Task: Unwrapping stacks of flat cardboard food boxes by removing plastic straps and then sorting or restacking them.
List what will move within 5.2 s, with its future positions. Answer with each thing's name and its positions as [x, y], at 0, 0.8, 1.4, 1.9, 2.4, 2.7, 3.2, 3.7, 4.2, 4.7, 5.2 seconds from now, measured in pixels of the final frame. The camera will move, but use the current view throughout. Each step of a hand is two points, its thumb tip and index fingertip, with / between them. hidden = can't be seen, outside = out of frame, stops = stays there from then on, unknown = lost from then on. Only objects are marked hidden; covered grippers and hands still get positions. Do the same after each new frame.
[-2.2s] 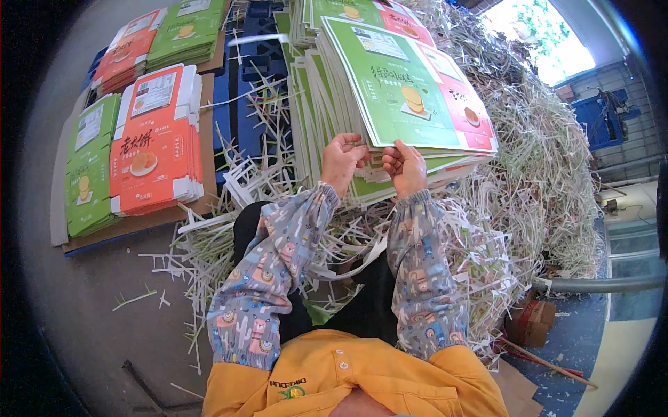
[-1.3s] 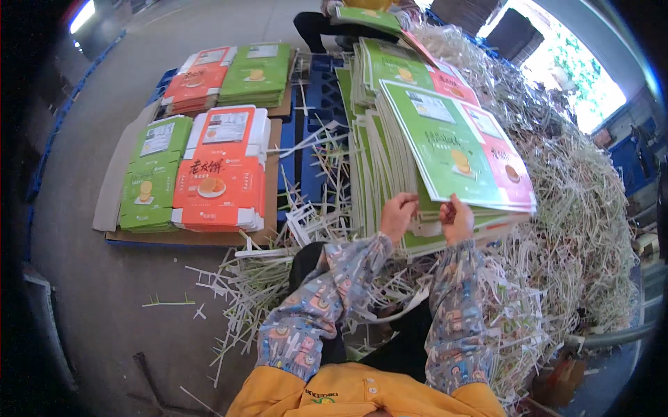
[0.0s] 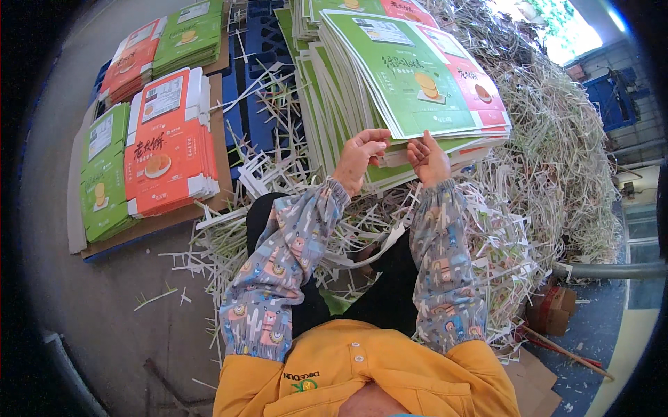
bundle of green cardboard box blanks: [403, 73] [402, 75] [401, 64] [390, 125] [382, 137] [379, 138] [358, 142] [360, 141] [364, 140] [373, 146] [383, 153]
bundle of red cardboard box blanks: [470, 77] [467, 77] [467, 78] [469, 107] [473, 116] [476, 121] [463, 123] [466, 128] [466, 126] [473, 128] [482, 130]
left hand: [383, 145]/[389, 136] [382, 152]/[386, 145] [368, 141]/[371, 135] [342, 134]/[358, 134] [357, 171]/[356, 163] [350, 192]/[346, 175] [326, 198]/[321, 178] [326, 198]/[324, 182] [333, 219]/[326, 202] unknown
right hand: [428, 132]/[423, 138] [426, 134]/[421, 139] [444, 109]/[443, 116] [416, 211]/[413, 200] [413, 218]/[410, 210] [428, 235]/[422, 231] [471, 177]/[467, 181] [476, 181]/[484, 187] unknown

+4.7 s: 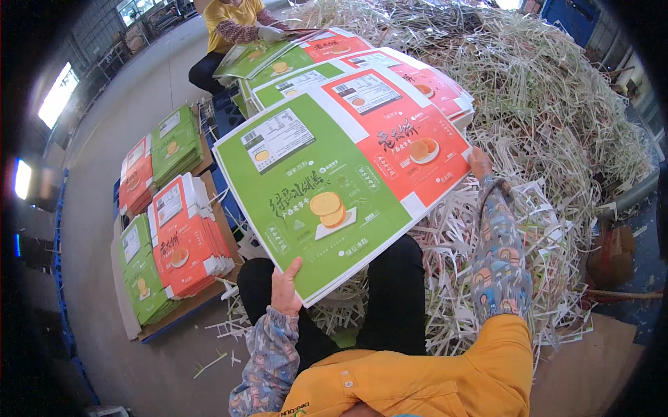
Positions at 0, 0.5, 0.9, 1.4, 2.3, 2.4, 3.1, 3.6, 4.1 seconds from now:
bundle of green cardboard box blanks: [309, 194] [312, 198] [314, 201] [315, 200] [301, 195] [305, 192] [324, 201] [349, 191] [346, 199]
bundle of red cardboard box blanks: [397, 129] [395, 129] [397, 133] [401, 140] [393, 148] [393, 143] [395, 148] [403, 131] [397, 137]
white cardboard trim strip: hidden hidden [401, 255] [375, 281] [464, 223] [472, 219] hidden hidden hidden

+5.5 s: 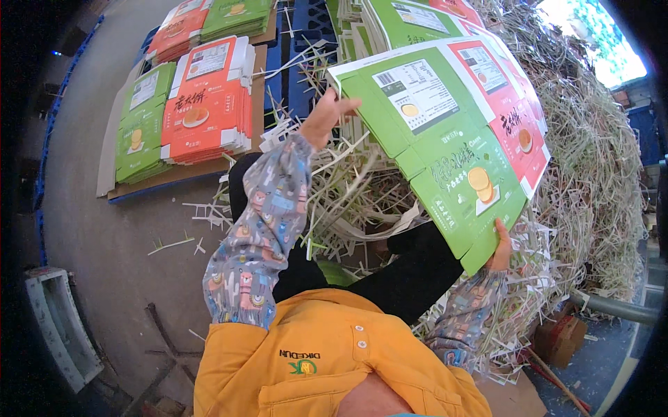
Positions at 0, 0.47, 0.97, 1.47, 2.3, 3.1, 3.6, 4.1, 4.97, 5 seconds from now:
bundle of green cardboard box blanks: [440, 151] [443, 152] [448, 165] [382, 149] [379, 137] [318, 123] [314, 116] [190, 139] [426, 129] [424, 139]
bundle of red cardboard box blanks: [509, 117] [511, 117] [503, 115] [485, 132] [495, 132] [455, 146] [446, 152] [446, 147] [462, 127] [462, 127]
white cardboard trim strip: [360, 63] [348, 60] [335, 52] hidden hidden hidden hidden hidden hidden hidden
left hand: [355, 96]/[356, 93] [327, 65]/[327, 71] [300, 56]/[283, 52] [358, 193]/[363, 181] [346, 177]/[346, 172] [252, 140]/[259, 126] [249, 134]/[256, 117] [99, 201]/[109, 171] [346, 144]/[351, 126] [359, 150]/[362, 135]
right hand: [499, 220]/[491, 211] [506, 228]/[496, 219] [517, 238]/[501, 223] [425, 235]/[414, 229] [501, 200]/[506, 196] [453, 240]/[444, 245] [411, 67]/[417, 52] [399, 68]/[403, 53] [511, 159]/[481, 146] [503, 163]/[476, 153]

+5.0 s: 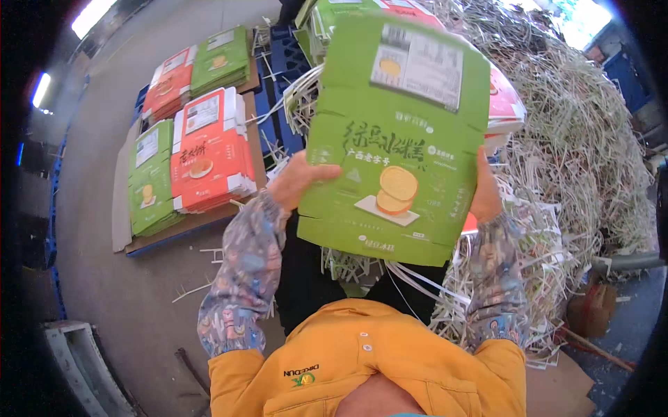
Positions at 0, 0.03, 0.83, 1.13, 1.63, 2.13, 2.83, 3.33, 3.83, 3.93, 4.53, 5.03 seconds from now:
bundle of green cardboard box blanks: [399, 141] [400, 149] [419, 163] [444, 166] [425, 125] [360, 151] [109, 192] [109, 175] [149, 175] stops
left hand: [333, 168]/[335, 152] [346, 171]/[348, 158] [351, 172]/[352, 153] [391, 191]/[401, 178] [279, 173]/[295, 165] [320, 197]/[323, 181] [92, 205]/[83, 201] [121, 200]/[115, 202] [157, 202]/[157, 210] [156, 201]/[157, 210] [175, 208]/[167, 220] [176, 214]/[164, 207]
right hand: [483, 146]/[454, 142] [477, 152]/[452, 150] [487, 154]/[485, 134] [502, 136]/[502, 115] [513, 123]/[509, 108] [422, 145]/[433, 126] [286, 157]/[283, 152] [358, 171]/[356, 173] [362, 183]/[362, 185] [362, 184]/[362, 187] [374, 193]/[374, 194] [390, 194]/[389, 191]

